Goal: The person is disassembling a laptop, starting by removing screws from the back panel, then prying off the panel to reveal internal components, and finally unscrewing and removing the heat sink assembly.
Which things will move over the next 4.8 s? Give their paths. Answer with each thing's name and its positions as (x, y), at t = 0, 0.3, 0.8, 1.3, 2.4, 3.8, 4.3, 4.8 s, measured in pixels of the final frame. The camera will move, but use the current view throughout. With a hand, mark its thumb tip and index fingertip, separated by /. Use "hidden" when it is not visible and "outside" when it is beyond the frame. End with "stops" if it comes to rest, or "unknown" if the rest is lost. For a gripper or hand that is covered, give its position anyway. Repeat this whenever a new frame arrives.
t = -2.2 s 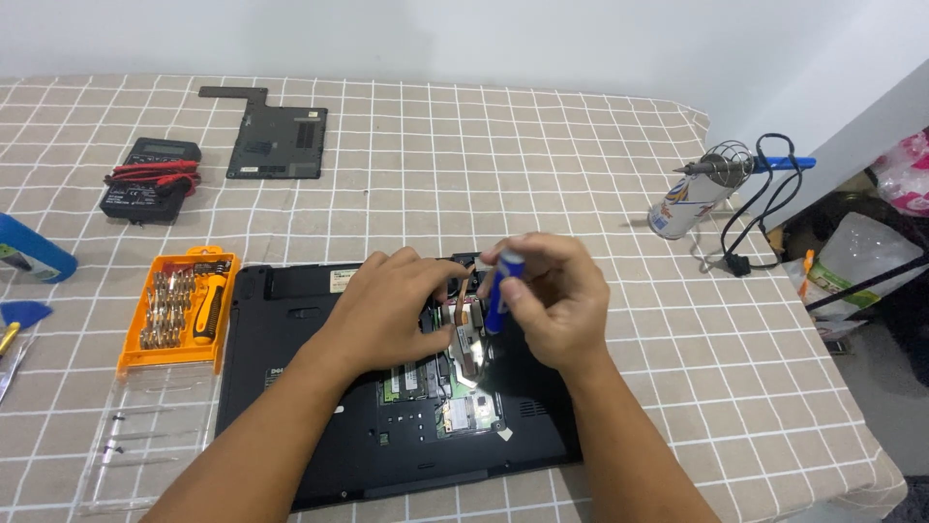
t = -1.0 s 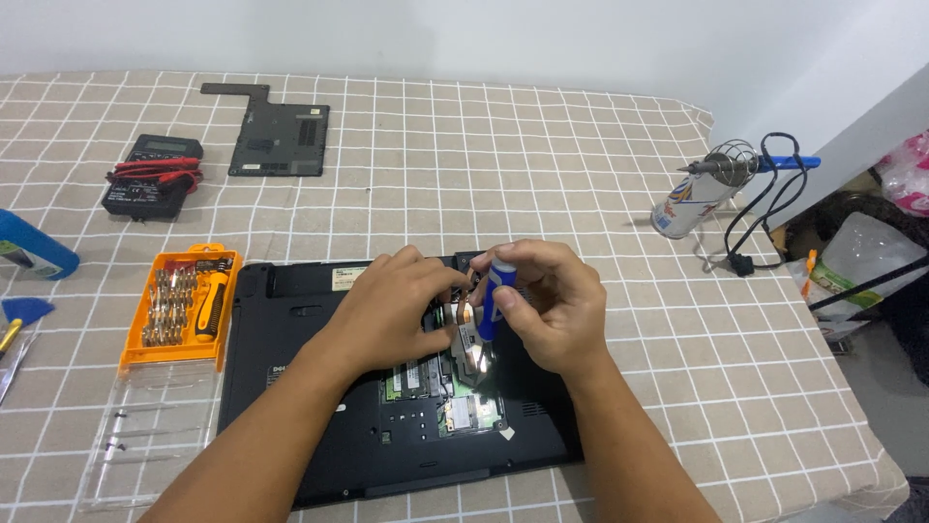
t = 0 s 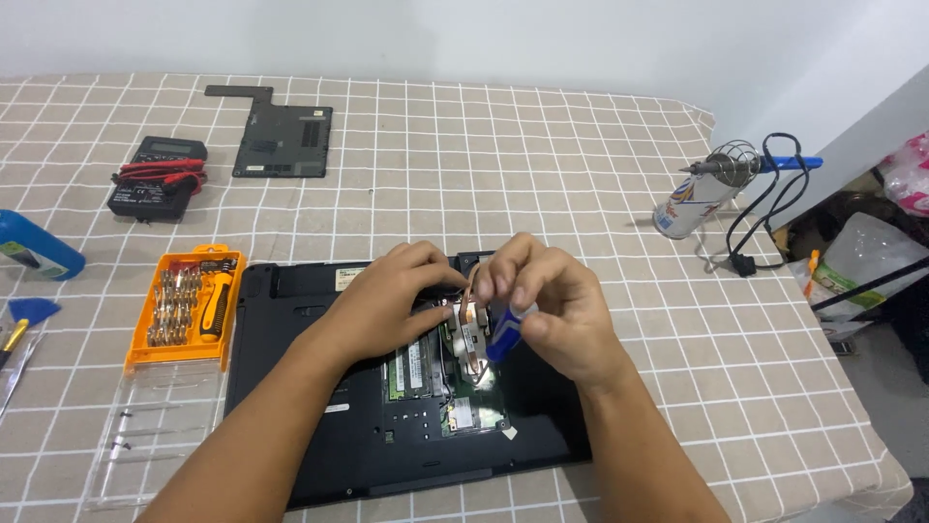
blue-handled screwdriver: (499, 346) (493, 342) (500, 353) (498, 351) (497, 349) (483, 338) (485, 339) (485, 331)
left hand: (450, 317)/(461, 288) (449, 320)/(458, 289) (451, 315)/(459, 285) (451, 316)/(459, 286) (454, 338)/(453, 305) (455, 338)/(438, 311) stops
right hand: (522, 322)/(519, 301) (524, 293)/(499, 291) (538, 298)/(519, 316) (517, 316)/(490, 327) (528, 346)/(501, 313) (492, 308)/(475, 275) (487, 305)/(480, 272) (485, 304)/(481, 254)

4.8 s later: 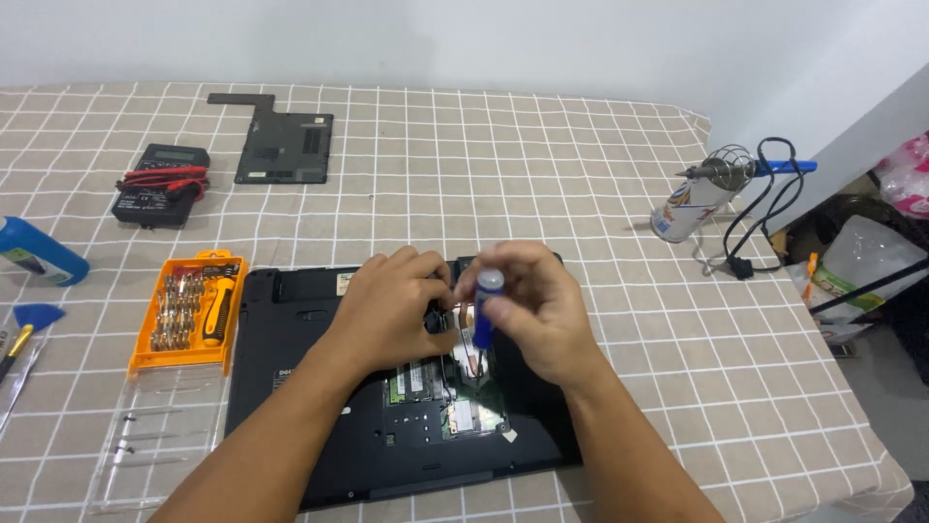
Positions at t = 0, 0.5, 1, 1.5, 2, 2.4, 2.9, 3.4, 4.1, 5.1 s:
blue-handled screwdriver: (483, 333) (485, 336) (484, 335) (483, 295) (479, 298) (464, 308) (461, 310) (468, 297) (474, 296) (460, 300)
left hand: (457, 340)/(442, 316) (450, 340)/(443, 316) (447, 335)/(447, 314) (443, 323)/(447, 312) (443, 323)/(446, 311) (442, 325)/(446, 311) (443, 325)/(446, 312) (445, 324)/(446, 311) (445, 325)/(446, 308) (428, 304)/(438, 295)
right hand: (482, 306)/(479, 257) (498, 303)/(480, 271) (488, 301)/(481, 253) (504, 269)/(510, 237) (502, 271)/(506, 242) (469, 304)/(472, 265) (475, 297)/(461, 267) (474, 290)/(473, 263) (470, 291)/(485, 259) (466, 299)/(478, 246)

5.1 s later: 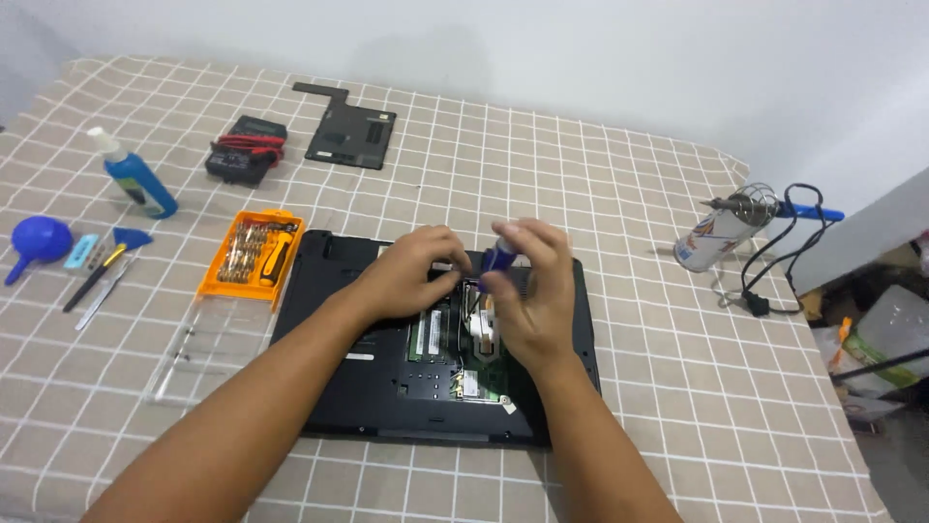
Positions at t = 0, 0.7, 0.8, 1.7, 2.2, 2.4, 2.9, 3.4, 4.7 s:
blue-handled screwdriver: (489, 269) (489, 309) (495, 304) (486, 276) (496, 244) (490, 238) (483, 233) (486, 235) (588, 245)
left hand: (458, 282)/(468, 275) (417, 339)/(422, 305) (418, 340)/(423, 309) (430, 353)/(431, 316) (459, 288)/(458, 286) (466, 291)/(470, 288) (464, 302)/(468, 292) (464, 301)/(473, 289) (477, 314)/(471, 294)
right hand: (494, 269)/(512, 226) (500, 267)/(518, 222) (511, 268)/(525, 220) (499, 265)/(525, 211) (500, 268)/(533, 214) (509, 261)/(540, 212) (511, 259)/(541, 215) (519, 255)/(544, 211) (616, 266)/(630, 255)

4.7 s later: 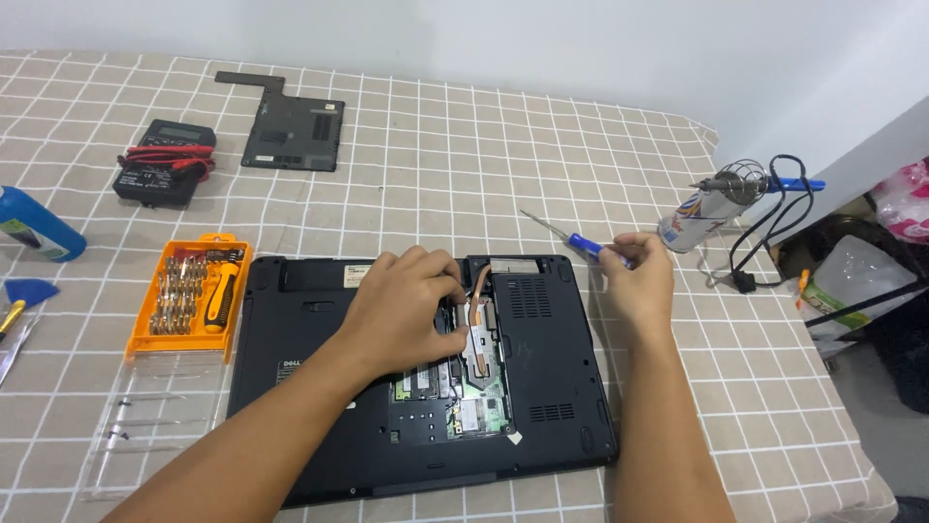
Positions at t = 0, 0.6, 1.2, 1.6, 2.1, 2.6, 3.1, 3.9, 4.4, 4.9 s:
heat sink with copper pipe: (478, 328) (478, 328) (477, 326) (478, 326) (478, 326) (478, 324) (482, 322) (463, 297) (454, 255) (431, 244)
left hand: (464, 332)/(454, 310) (464, 331)/(451, 309) (460, 330)/(454, 307) (454, 330)/(452, 308) (459, 329)/(455, 308) (462, 329)/(460, 304) (468, 335)/(468, 295) (460, 306)/(459, 263) (442, 278)/(442, 241) (423, 253)/(434, 253)
right hand: (602, 256)/(616, 243) (501, 353)/(494, 286) (488, 412)/(483, 296) (489, 408)/(483, 303) (492, 407)/(485, 306) (491, 402)/(487, 308) (496, 403)/(492, 305) (484, 329)/(508, 247) (535, 259)/(544, 235) (524, 270)/(528, 231)

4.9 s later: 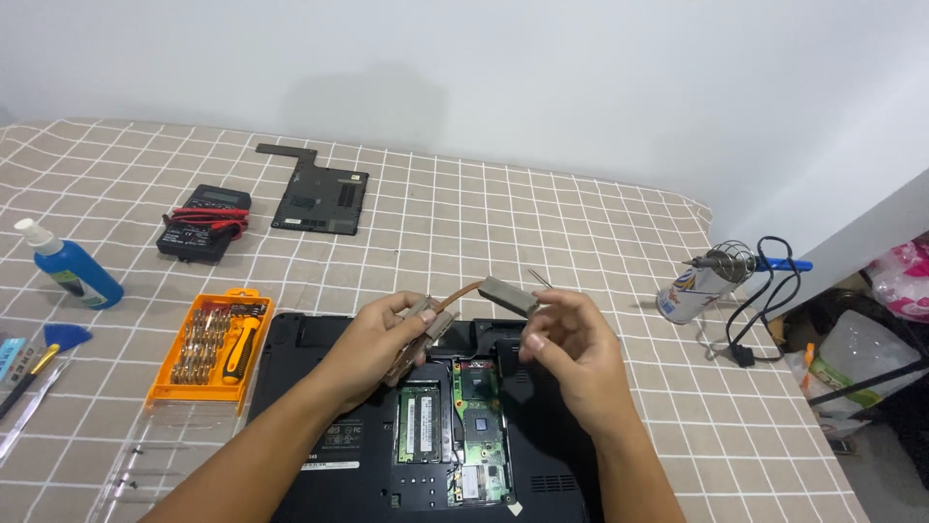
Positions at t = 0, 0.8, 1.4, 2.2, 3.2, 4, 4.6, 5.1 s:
heat sink with copper pipe: (443, 308) (474, 309) (474, 322) (485, 323) (462, 280) (380, 242) (301, 202) (302, 202)
left hand: (435, 317)/(445, 317) (435, 325)/(432, 276) (430, 324)/(437, 302) (429, 318)/(428, 326) (423, 309)/(416, 279) (459, 397)/(462, 378) (436, 395)/(445, 390) (454, 391)/(459, 375)
right hand: (529, 338)/(532, 301) (547, 337)/(556, 319) (518, 345)/(522, 324) (535, 319)/(522, 319) (565, 317)/(545, 285) (431, 242)/(437, 226) (335, 172)/(332, 160) (355, 191)/(359, 171)

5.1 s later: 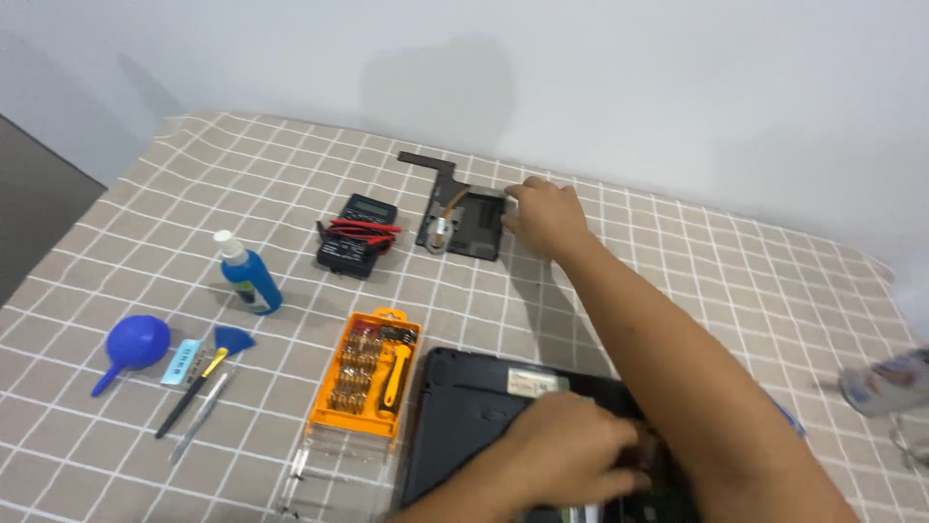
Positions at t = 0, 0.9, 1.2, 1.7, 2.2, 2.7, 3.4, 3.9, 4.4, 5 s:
blue-handled screwdriver: (788, 418) (788, 418) (764, 397) (766, 391) (758, 405) (734, 395) (734, 403) (808, 388) (774, 396) (760, 414)
left hand: (641, 484)/(637, 459) (639, 459)/(642, 439) (640, 462)/(642, 437) outside outside (493, 436)/(501, 403) (474, 388)/(473, 369) (472, 389)/(467, 379) (531, 455)/(533, 428) (594, 520)/(593, 477)
right hand: (504, 217)/(507, 194) (817, 435)/(826, 412) (793, 441)/(805, 419) (811, 415)/(811, 415) (821, 426)/(810, 427) (775, 432)/(786, 414) (755, 445)/(754, 422) (839, 429)/(808, 425) (799, 424)/(798, 421) (762, 444)/(782, 450)

